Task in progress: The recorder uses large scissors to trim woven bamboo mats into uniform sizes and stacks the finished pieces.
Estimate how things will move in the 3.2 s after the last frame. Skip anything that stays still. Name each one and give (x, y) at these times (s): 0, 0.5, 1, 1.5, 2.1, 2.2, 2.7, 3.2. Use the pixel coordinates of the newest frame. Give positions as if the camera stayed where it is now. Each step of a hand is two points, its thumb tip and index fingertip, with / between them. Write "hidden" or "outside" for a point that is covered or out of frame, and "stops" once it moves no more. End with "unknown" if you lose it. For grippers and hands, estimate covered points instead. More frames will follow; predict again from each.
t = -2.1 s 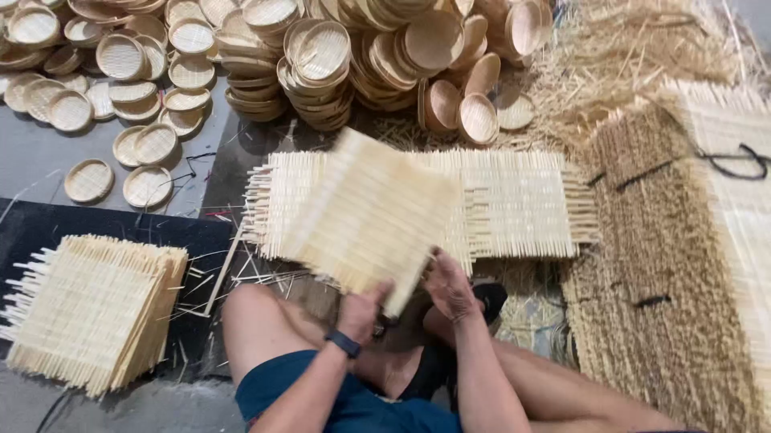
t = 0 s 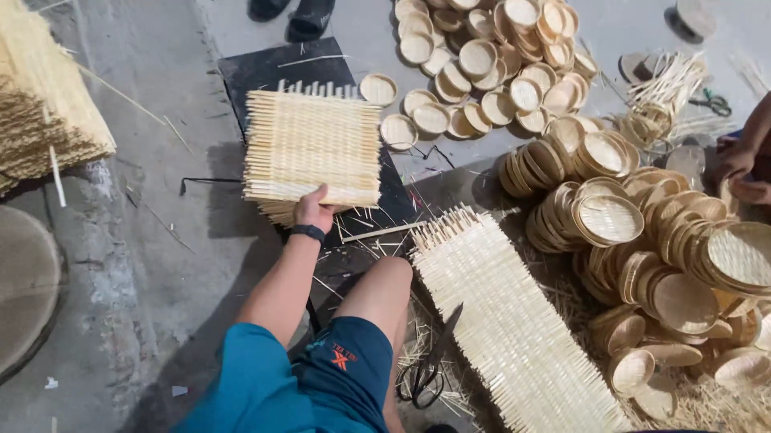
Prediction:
square woven bamboo mat piece: (313, 147) (304, 146) (315, 175) stops
long woven bamboo mat: (518, 327) (518, 327) (518, 327) (518, 327) (518, 327) (518, 327) (518, 327) (494, 388)
left hand: (323, 184)/(323, 181) (326, 185)/(330, 195) (408, 300)/(392, 251) (412, 315)/(398, 266) (405, 315)/(392, 270) (416, 305)/(412, 267) (423, 271)/(411, 258) (425, 280)/(410, 259)

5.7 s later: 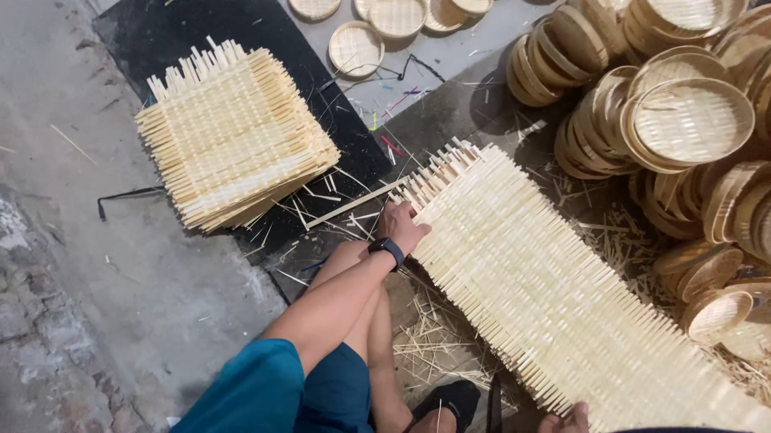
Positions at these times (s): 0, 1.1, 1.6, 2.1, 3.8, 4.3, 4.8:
thin bamboo measuring stick: (355, 203) (355, 203) (355, 203) (355, 203) (355, 203) (331, 193) (339, 194)
long woven bamboo mat: (560, 301) (574, 307) (659, 318) (577, 302) (527, 287) (516, 255) (527, 256)
left hand: (429, 229)/(412, 217) (458, 244)/(453, 240) (503, 326)/(523, 296) (437, 237)/(421, 227) (427, 235)/(431, 223) (424, 250)/(424, 231) (419, 244)/(434, 243)

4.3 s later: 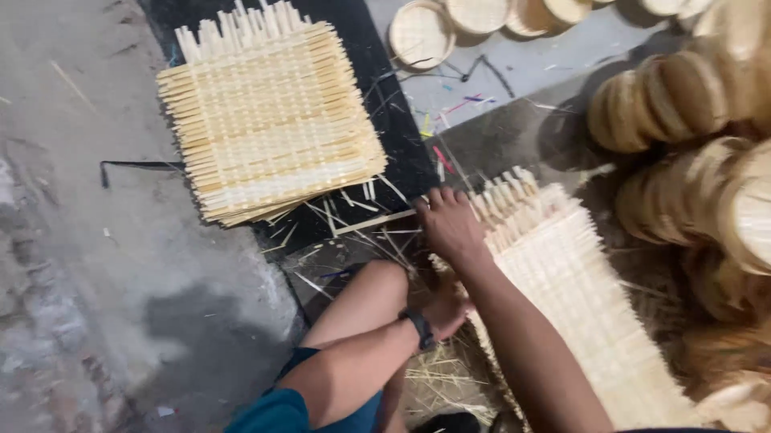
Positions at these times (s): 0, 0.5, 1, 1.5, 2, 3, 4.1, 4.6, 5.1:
large black scissors: outside outside outside outside outside hidden (492, 374) (496, 348) (494, 327)
thin bamboo measuring stick: (385, 219) (388, 215) (559, 259) (491, 279) (505, 296) (519, 263) (508, 242) (499, 242) (499, 228)
long woven bamboo mat: (576, 319) (586, 324) (588, 352) (594, 361) (593, 347) (603, 319) (600, 312) (598, 327) (611, 316)
left hand: (476, 296)/(476, 270) (469, 286)/(482, 283) (498, 300)/(501, 298) (506, 296)/(496, 277) (499, 283)/(481, 271) (524, 265)/(504, 246) (521, 245)/(505, 230) (513, 246)/(502, 231) (510, 231)/(500, 216)
right hand: (435, 219)/(428, 208) (414, 204)/(413, 201) (573, 285)/(573, 276) (526, 328)/(528, 319) (573, 382)/(579, 365) outside (498, 405)/(463, 391) (511, 375)/(476, 357) (494, 354)/(474, 362)

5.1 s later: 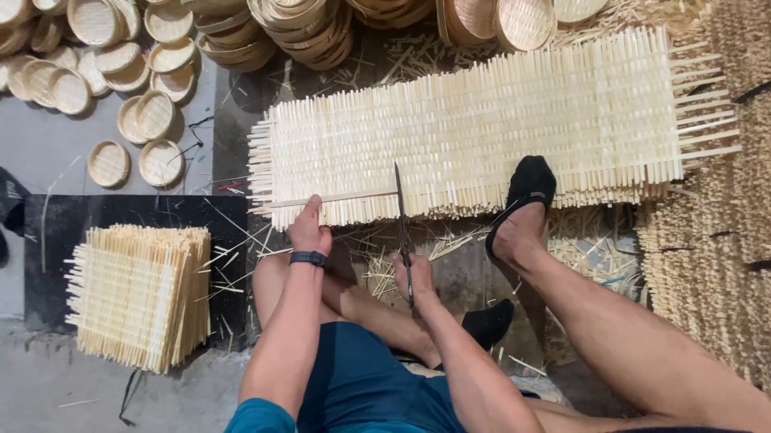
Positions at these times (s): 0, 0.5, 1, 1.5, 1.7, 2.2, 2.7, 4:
large black scissors: (404, 238) (401, 233) (401, 212) (410, 204) (405, 180) (407, 179) (413, 164) (357, 204)
thin bamboo measuring stick: (334, 198) (328, 195) (331, 204) (336, 200) (333, 207) (336, 194) (338, 200) (223, 197)
long woven bamboo mat: (472, 130) (468, 135) (471, 136) (469, 142) (460, 145) (467, 142) (516, 116) (516, 116)
square woven bamboo mat piece: hidden hidden hidden hidden hidden hidden (332, 167) (234, 144)
left hand: (315, 201)/(313, 199) (367, 194)/(370, 194) (369, 197)/(368, 195) (372, 190)/(370, 193) (371, 191)/(368, 193) (369, 184)/(366, 185) (369, 185)/(366, 184) (284, 220)/(288, 213)
right hand: (395, 256)/(401, 273) (391, 254)/(398, 267) (396, 235)/(399, 246) (403, 217)/(403, 234) (403, 195)/(409, 213) (404, 201)/(409, 205) (410, 173)/(418, 181) (324, 194)/(328, 182)

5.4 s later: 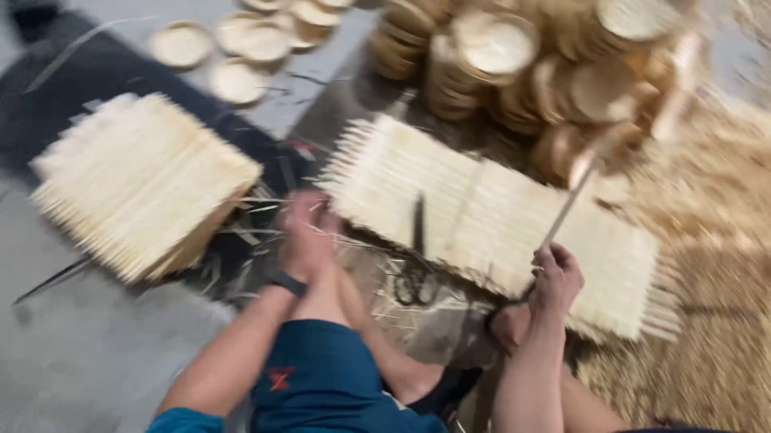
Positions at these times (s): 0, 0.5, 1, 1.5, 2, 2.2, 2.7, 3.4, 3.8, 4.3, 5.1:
large black scissors: (417, 259) (417, 259) (417, 259) (417, 259) (417, 259) (417, 259) (417, 259) (418, 302) (492, 363) (464, 313) (445, 305)
thin bamboo measuring stick: (571, 204) (498, 227) (474, 245) (477, 246) (471, 239) (495, 239) (400, 223) (391, 218) (394, 215) (388, 222) (511, 256)
long woven bamboo mat: (560, 253) (552, 246) (549, 246) (553, 247) (549, 241) (560, 243) (469, 222) (454, 216) (456, 215) (453, 218) (467, 215)
left hand: (328, 219)/(321, 200) (451, 234)/(429, 225) (454, 238)/(449, 235) (454, 233)/(443, 231) (446, 231)/(431, 223) (466, 226)/(456, 220) (365, 211)/(363, 199) (363, 208)/(362, 195) (366, 201)/(365, 191) (363, 209)/(348, 194) (478, 250)/(482, 248)
right hand: (539, 247)/(543, 244) (528, 264)/(528, 259) (516, 265)/(514, 261) (514, 264)/(514, 260) (507, 257)/(507, 261) (528, 279)/(523, 279) (531, 287)/(515, 294) (416, 309)/(430, 295) (477, 386)/(500, 393) (444, 320)/(439, 352) (421, 317)/(422, 337)

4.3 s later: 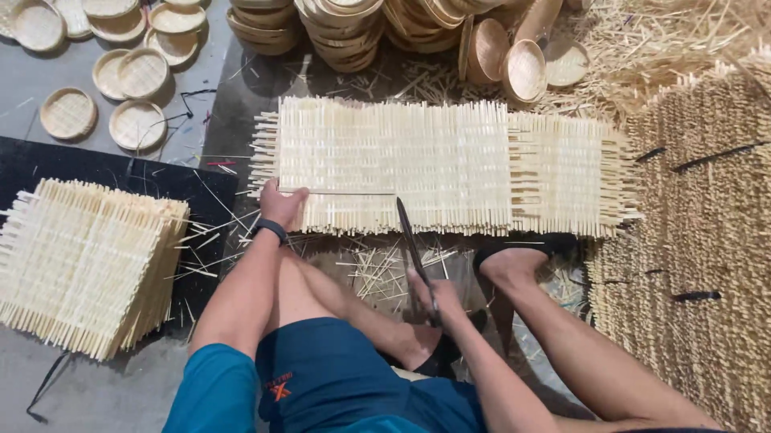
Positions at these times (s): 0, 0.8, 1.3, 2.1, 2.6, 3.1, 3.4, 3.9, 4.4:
large black scissors: (417, 262) (405, 257) (407, 261) (413, 251) (429, 277) (411, 238) (411, 239) (413, 217) (409, 218)
thin bamboo measuring stick: (337, 192) (470, 182) (459, 187) (330, 216) (341, 209) stops
left hand: (305, 190)/(287, 181) (433, 188)/(437, 184) (428, 188)/(430, 185) (371, 216)/(369, 224) (380, 202)/(380, 201) (382, 203)/(381, 203) (380, 201)/(380, 200) (383, 198)/(380, 209) (378, 201)/(375, 206)
right hand: (411, 272)/(420, 302) (397, 274)/(408, 291) (400, 273)/(406, 291) (402, 260)/(413, 286) (422, 292)/(426, 320) (401, 251)/(400, 275) (400, 250)/(406, 272) (401, 237)/(399, 252) (399, 232)/(406, 245)

